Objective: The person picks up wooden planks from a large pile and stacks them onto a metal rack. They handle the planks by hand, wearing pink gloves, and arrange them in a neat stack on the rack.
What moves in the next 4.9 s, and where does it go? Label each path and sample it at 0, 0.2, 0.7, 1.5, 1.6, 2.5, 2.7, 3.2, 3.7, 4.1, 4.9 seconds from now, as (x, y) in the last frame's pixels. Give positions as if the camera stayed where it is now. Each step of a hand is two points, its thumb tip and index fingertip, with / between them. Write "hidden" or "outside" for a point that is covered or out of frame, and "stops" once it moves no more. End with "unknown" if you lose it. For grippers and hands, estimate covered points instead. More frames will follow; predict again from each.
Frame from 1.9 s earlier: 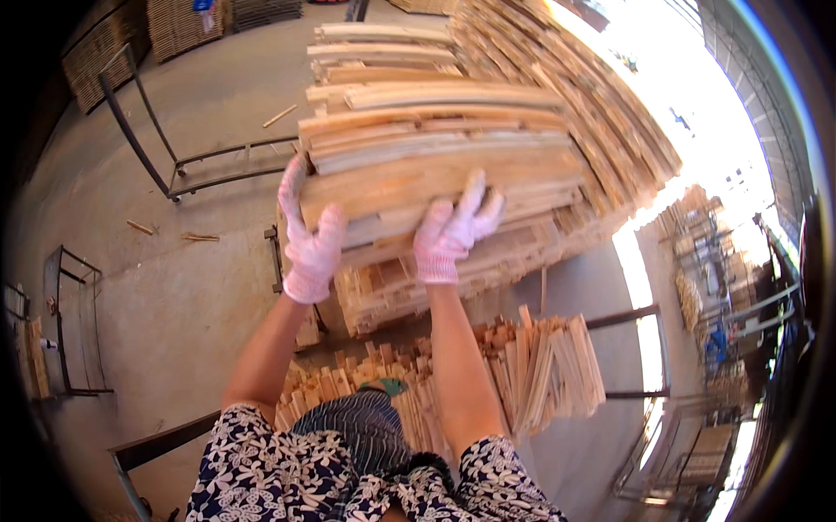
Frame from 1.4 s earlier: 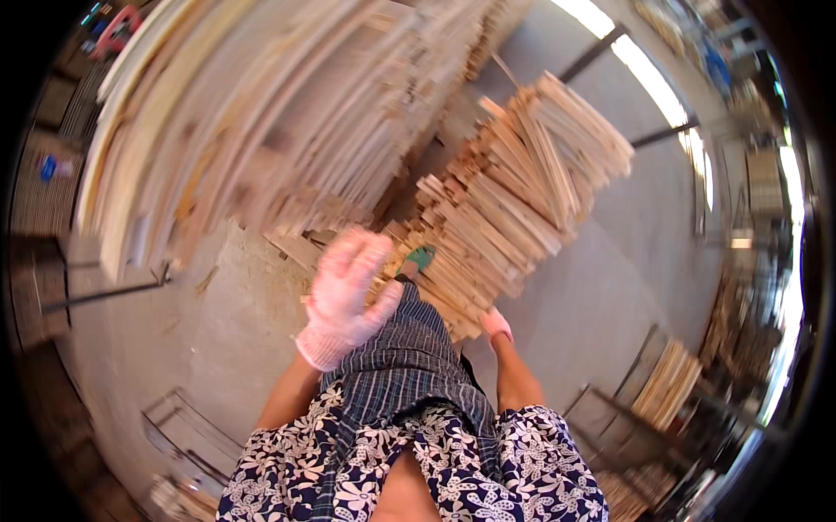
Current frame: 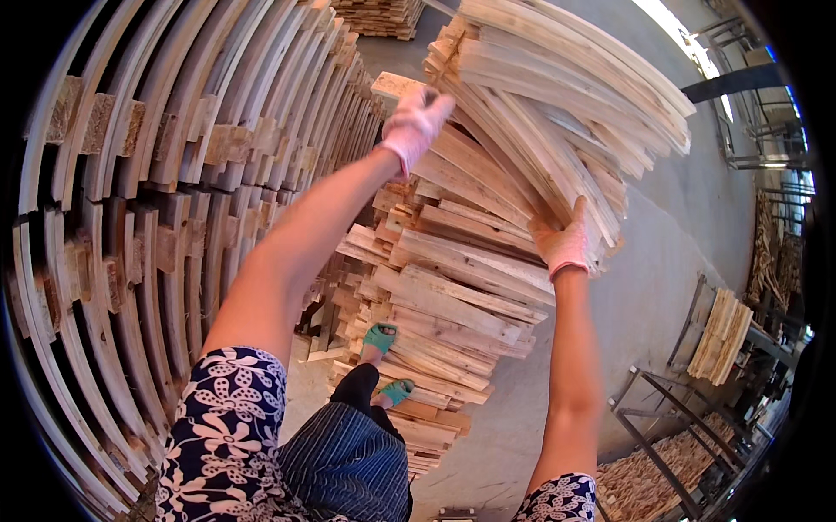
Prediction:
bundle of wooden planks: (568, 81) (568, 81) (567, 69) (554, 133) (556, 146) (537, 188) (543, 193) (482, 310) (412, 399) outside hidden
left hand: (454, 108)/(445, 112) (452, 24)/(427, 28) outside/(483, 5) (415, 84)/(425, 80) (421, 99)/(434, 101) (504, 197)/(490, 187) (499, 232)/(480, 215) (454, 380)/(442, 322) (387, 483)/(371, 419) outside unknown
right hand: (583, 203)/(547, 206) (574, 191)/(546, 195) (569, 194)/(552, 198) (538, 199)/(577, 196) (544, 152)/(571, 179) (547, 228)/(549, 225) (558, 237)/(532, 220) (498, 362)/(489, 340) (442, 461)/(426, 425) outside unknown

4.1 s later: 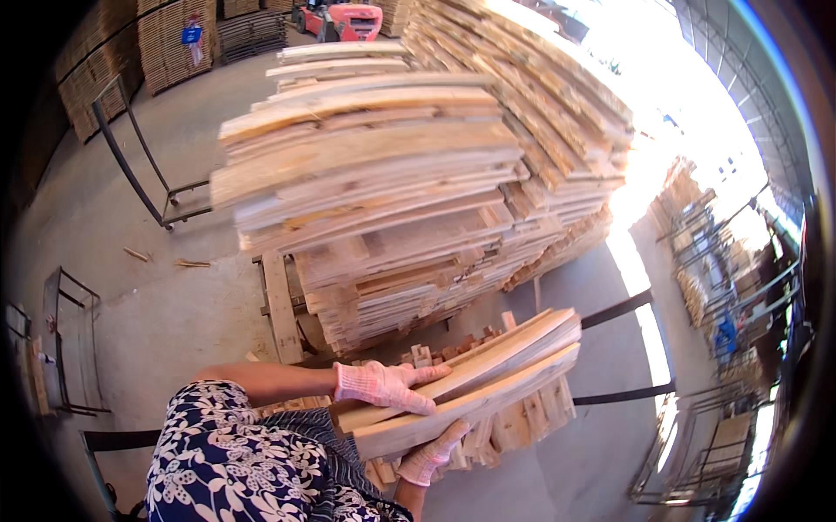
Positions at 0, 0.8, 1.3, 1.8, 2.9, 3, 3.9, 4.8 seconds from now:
bundle of wooden planks: (464, 385) (291, 64) (344, 68) (351, 93) (368, 99) (378, 111) hidden hidden
bundle of wooden planks: hidden hidden hidden hidden hidden hidden (513, 388) (486, 390)
left hand: (430, 413)/(441, 370) (342, 52)/(368, 49) (360, 66)/(387, 43) (394, 96)/(417, 67) (382, 157)/(393, 135) (380, 177)/(395, 153) (375, 400)/(383, 381) (498, 332)/(488, 327)
right hand: (471, 432)/(461, 405) (381, 85)/(435, 106) (374, 71)/(428, 96) (415, 178)/(446, 159) (435, 188)/(463, 159) (434, 196)/(459, 168) (375, 403)/(378, 396) (474, 409)/(458, 402)

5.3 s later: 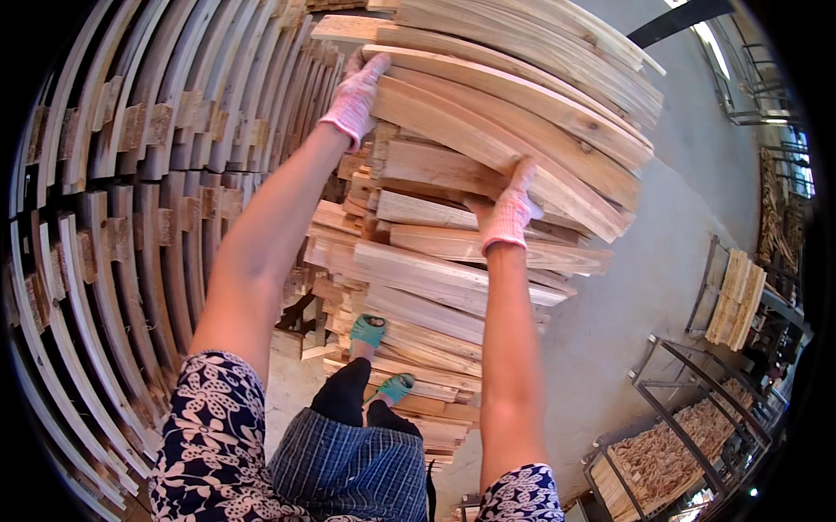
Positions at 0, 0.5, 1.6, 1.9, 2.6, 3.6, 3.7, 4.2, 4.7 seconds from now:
bundle of wooden planks: (503, 150) (504, 231) (528, 292) (505, 241) (494, 305) (443, 520) (439, 470) outside (389, 480)
left hand: (391, 51)/(373, 49) (393, 216)/(387, 204) (451, 118)/(467, 87) (500, 181)/(504, 157) (461, 317)/(432, 262) (440, 460)/(418, 431) (439, 404)/(428, 391) (394, 458)/(387, 426) (368, 490)/(353, 405)
right hand: (489, 166)/(525, 180) (539, 235)/(523, 225) (547, 286)/(560, 284) (500, 252)/(501, 251) (502, 331)/(475, 303) (481, 446)/(452, 439) (474, 401)/(447, 398) (436, 458)/(415, 447) (469, 472)/(451, 427)

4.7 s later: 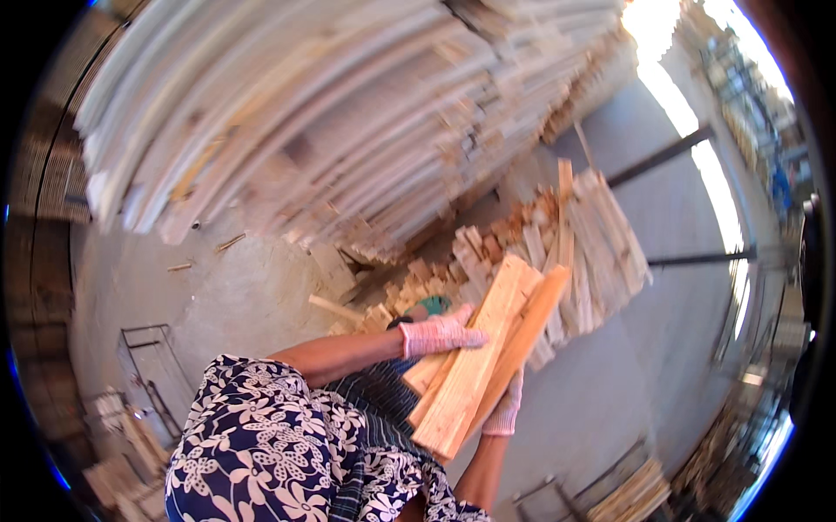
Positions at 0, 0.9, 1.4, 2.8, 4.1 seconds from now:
bundle of wooden planks: (483, 352) (386, 55) (309, 6) (305, 10) (276, 15)
left hand: (485, 343)/(479, 310) (367, 5)/outside outside outside (297, 172)/(225, 148)
right hand: (520, 371)/(508, 354) (506, 65)/(532, 49) outside (353, 23)/outside (428, 26)/outside

